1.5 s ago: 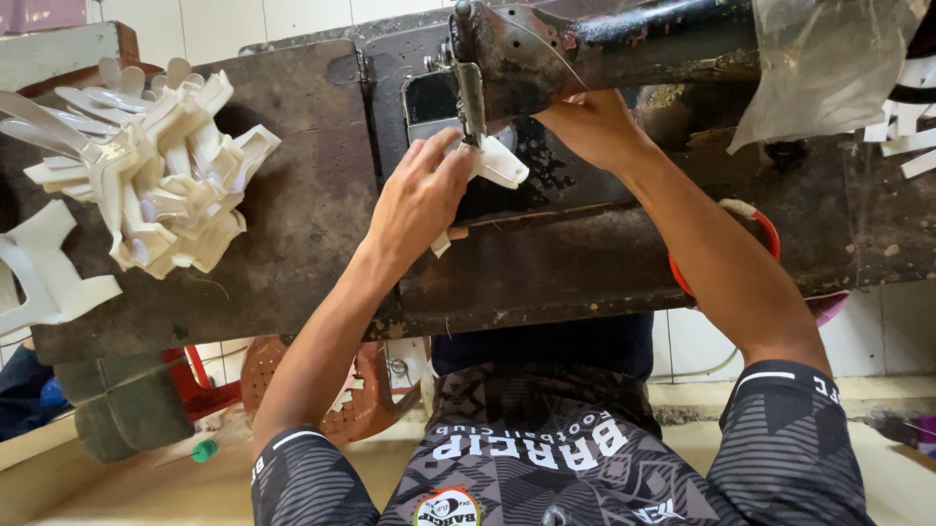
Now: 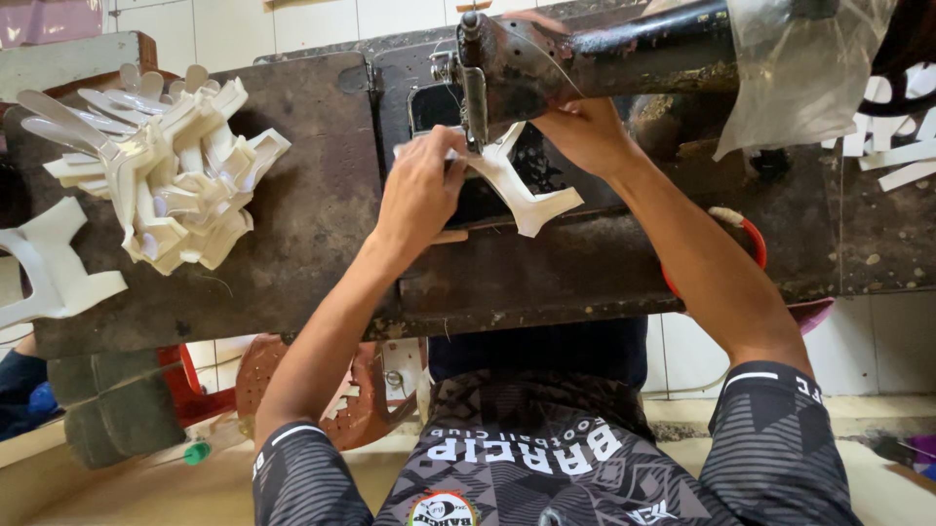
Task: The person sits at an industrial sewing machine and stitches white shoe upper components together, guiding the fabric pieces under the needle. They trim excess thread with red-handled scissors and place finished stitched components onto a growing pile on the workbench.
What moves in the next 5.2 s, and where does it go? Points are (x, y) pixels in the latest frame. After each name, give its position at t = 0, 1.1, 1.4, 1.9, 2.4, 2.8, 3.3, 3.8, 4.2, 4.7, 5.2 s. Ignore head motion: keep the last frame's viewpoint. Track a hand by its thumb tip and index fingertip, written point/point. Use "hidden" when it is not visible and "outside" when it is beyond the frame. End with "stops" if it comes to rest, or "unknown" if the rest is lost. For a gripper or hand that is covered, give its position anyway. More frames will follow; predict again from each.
white stitched shoe upper piece with strap: (512, 183) (519, 175) (519, 174) (473, 162) (472, 152) (466, 135) (463, 114) (457, 91) (453, 80) (427, 82) (368, 154)
left hand: (462, 162)/(456, 142) (455, 155)/(451, 147) (458, 160)/(455, 149) (477, 174)/(458, 139) (476, 182)/(461, 132) (475, 190)/(459, 129) (475, 183)/(462, 129) (472, 169)/(466, 124) (472, 161)/(473, 121) (469, 160)/(466, 136) (475, 187)/(456, 154)
right hand: (525, 107)/(519, 102) (521, 114)/(527, 132) (518, 113)/(517, 119) (521, 119)/(526, 133) (508, 186)/(495, 168) (509, 185)/(497, 169) (510, 183)/(494, 167) (519, 131)/(535, 144) (521, 120)/(517, 123) (521, 124)/(516, 130) (520, 125)/(534, 146)

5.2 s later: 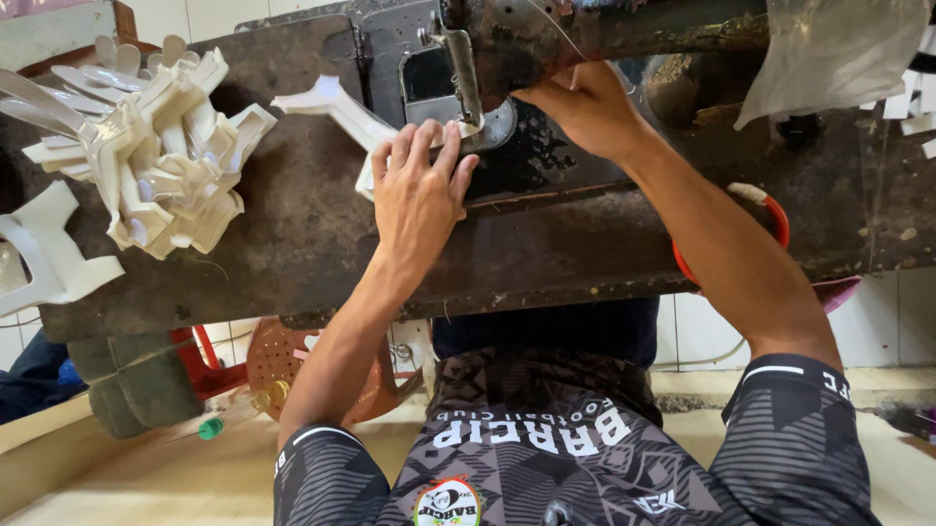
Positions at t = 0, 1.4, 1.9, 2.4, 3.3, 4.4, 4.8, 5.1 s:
white stitched shoe upper piece with strap: (358, 129) (466, 208) (471, 186) (465, 170) (463, 153) (406, 81) (414, 80) (415, 78)
black sewing machine handwheel: (926, 37) (926, 37) (926, 37) (926, 37) (926, 37) outside outside hidden
left hand: (473, 162)/(453, 126) (494, 191)/(479, 172) (503, 181)/(480, 148) (497, 165)/(483, 146) (497, 165)/(460, 132) (465, 130)/(449, 71) (445, 157)/(422, 102) (207, 247)/(183, 254)
right hand: (522, 91)/(537, 114) (512, 153)/(489, 138) (510, 152)/(492, 137) (514, 148)/(493, 132) (514, 148)/(492, 129) outside outside (432, 255)/(421, 222)

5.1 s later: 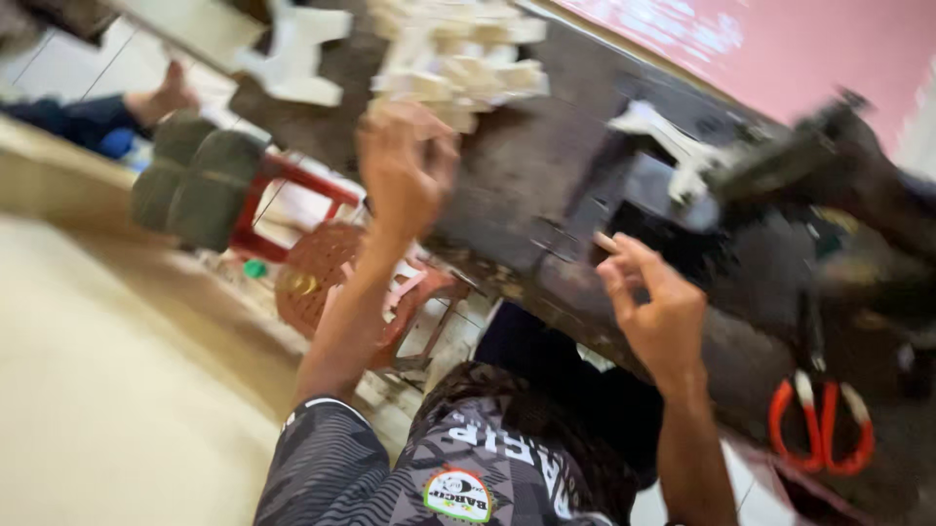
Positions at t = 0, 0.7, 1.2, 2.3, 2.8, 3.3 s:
white unstitched shoe upper piece: hidden hidden (613, 218) (696, 302) (691, 281) (694, 280)
left hand: (444, 136)/(432, 128) (256, 43)/(239, 23) (581, 338)/(566, 290) (671, 275)/(675, 260) (660, 264)/(669, 250) (647, 265)/(670, 253)
right hand: (603, 267)/(619, 238) (549, 251)/(556, 230) (590, 245)/(600, 238) (715, 294)/(722, 282) (683, 236)/(706, 234) (680, 253)/(693, 226)

